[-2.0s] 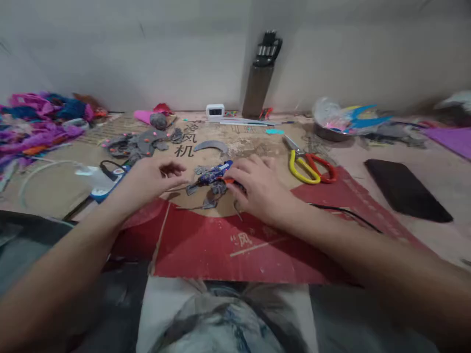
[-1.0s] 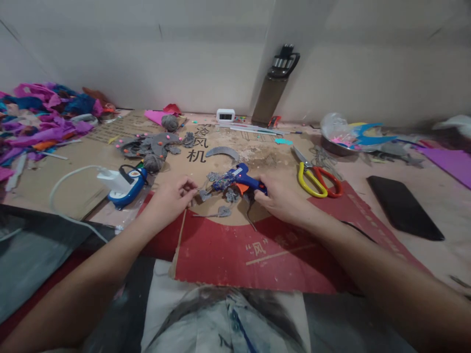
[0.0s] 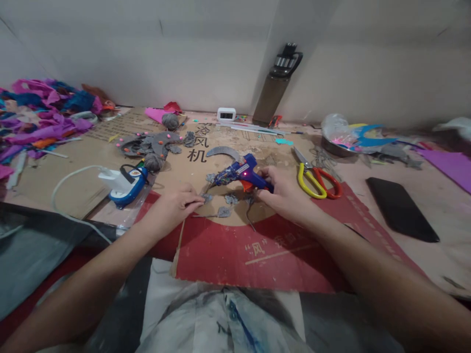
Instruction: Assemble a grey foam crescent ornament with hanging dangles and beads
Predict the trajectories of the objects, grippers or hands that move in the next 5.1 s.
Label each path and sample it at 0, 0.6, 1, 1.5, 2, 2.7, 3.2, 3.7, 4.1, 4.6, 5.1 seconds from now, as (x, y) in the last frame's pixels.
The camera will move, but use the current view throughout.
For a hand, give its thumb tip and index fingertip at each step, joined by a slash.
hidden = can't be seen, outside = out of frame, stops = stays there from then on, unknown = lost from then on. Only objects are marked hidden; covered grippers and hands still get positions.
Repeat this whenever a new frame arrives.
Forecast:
blue hot glue gun: (242, 172) (247, 168) (247, 172) (242, 176) (238, 181) (237, 181) (238, 181) (240, 181) (237, 184) stops
right hand: (256, 191)/(256, 180) (258, 196)/(247, 178) (258, 197)/(249, 181) (250, 192)/(245, 183) (247, 195)/(238, 183) (244, 195)/(236, 181) (245, 194)/(237, 178) (247, 193)/(238, 177) (245, 197)/(236, 185) (246, 195)/(236, 178) (246, 197)/(236, 184)

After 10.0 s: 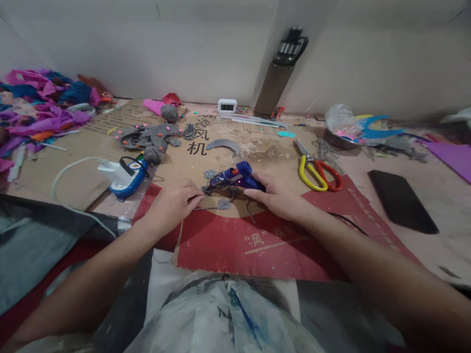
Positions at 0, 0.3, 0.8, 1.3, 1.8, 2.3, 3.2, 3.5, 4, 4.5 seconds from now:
blue hot glue gun: (236, 176) (238, 173) (242, 171) (245, 170) (243, 169) (243, 171) (243, 175) (255, 161) (283, 141) (287, 140)
left hand: (203, 197)/(204, 198) (203, 197)/(203, 198) (203, 196)/(204, 198) (202, 196)/(203, 198) (202, 195)/(203, 197) (202, 195)/(203, 197) (202, 196)/(204, 197) (202, 196)/(204, 197) (201, 193)/(198, 192) (194, 189)/(192, 190)
right hand: (244, 189)/(235, 176) (245, 187)/(241, 180) (247, 185)/(242, 178) (252, 185)/(244, 172) (248, 184)/(244, 178) (249, 184)/(243, 172) (249, 188)/(241, 173) (257, 178)/(253, 171) (277, 151)/(281, 154) (280, 148)/(282, 151)

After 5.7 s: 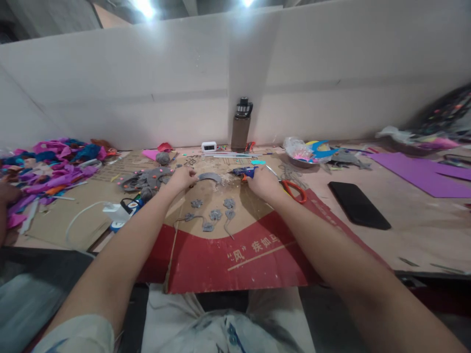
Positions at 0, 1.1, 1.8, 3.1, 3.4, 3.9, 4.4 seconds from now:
grey foam crescent: (209, 176) (211, 170) (212, 177) (207, 176) (206, 175) (212, 165) (213, 167)
left hand: (197, 179)/(197, 178) (205, 181)/(201, 181) (195, 174)/(197, 169) (201, 172)/(196, 162) (203, 172)/(198, 157) (202, 172)/(200, 169) (199, 168)/(201, 173)
right hand: (247, 177)/(252, 174) (223, 177)/(220, 178) (233, 176)/(227, 172) (227, 179)/(222, 177) (226, 179)/(221, 180) (224, 176)/(228, 176) (226, 176)/(231, 177)

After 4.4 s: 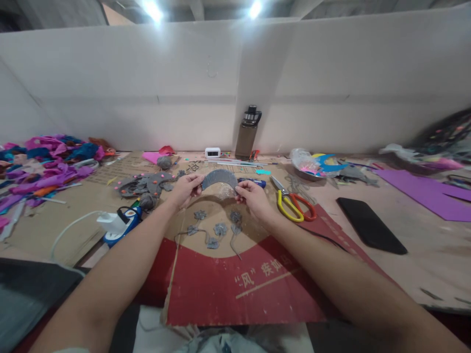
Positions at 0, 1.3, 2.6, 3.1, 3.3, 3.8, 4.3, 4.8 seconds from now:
grey foam crescent: (220, 176) (209, 183) (213, 179) (219, 183) (218, 186) (217, 185) (219, 185) (223, 183)
left hand: (205, 176)/(206, 181) (208, 185)/(215, 168) (203, 174)/(210, 167) (207, 186)/(204, 189) (207, 189)/(204, 191) (205, 182)/(201, 190) (208, 190)/(206, 190) (207, 176)/(205, 187)
right hand: (234, 187)/(239, 187) (224, 202)/(222, 200) (227, 196)/(227, 195) (232, 193)/(235, 187) (232, 195)/(233, 191) (232, 197)/(233, 191) (233, 197)/(233, 191) (234, 194)/(229, 190)

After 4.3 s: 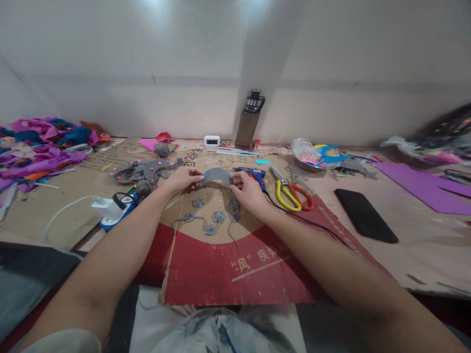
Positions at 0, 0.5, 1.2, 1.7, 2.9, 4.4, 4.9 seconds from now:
grey foam crescent: (217, 174) (222, 171) (212, 170) (213, 169) (212, 182) (225, 165) (225, 164)
left hand: (206, 179)/(204, 178) (205, 163)/(203, 175) (211, 177)/(216, 173) (211, 171)/(212, 169) (211, 176)/(215, 174) (211, 175)/(216, 177) (213, 185)/(221, 174)
right hand: (231, 186)/(231, 180) (232, 182)/(228, 178) (233, 170)/(232, 168) (234, 170)/(232, 175) (220, 186)/(217, 185) (239, 170)/(238, 176) (240, 168)/(238, 175)

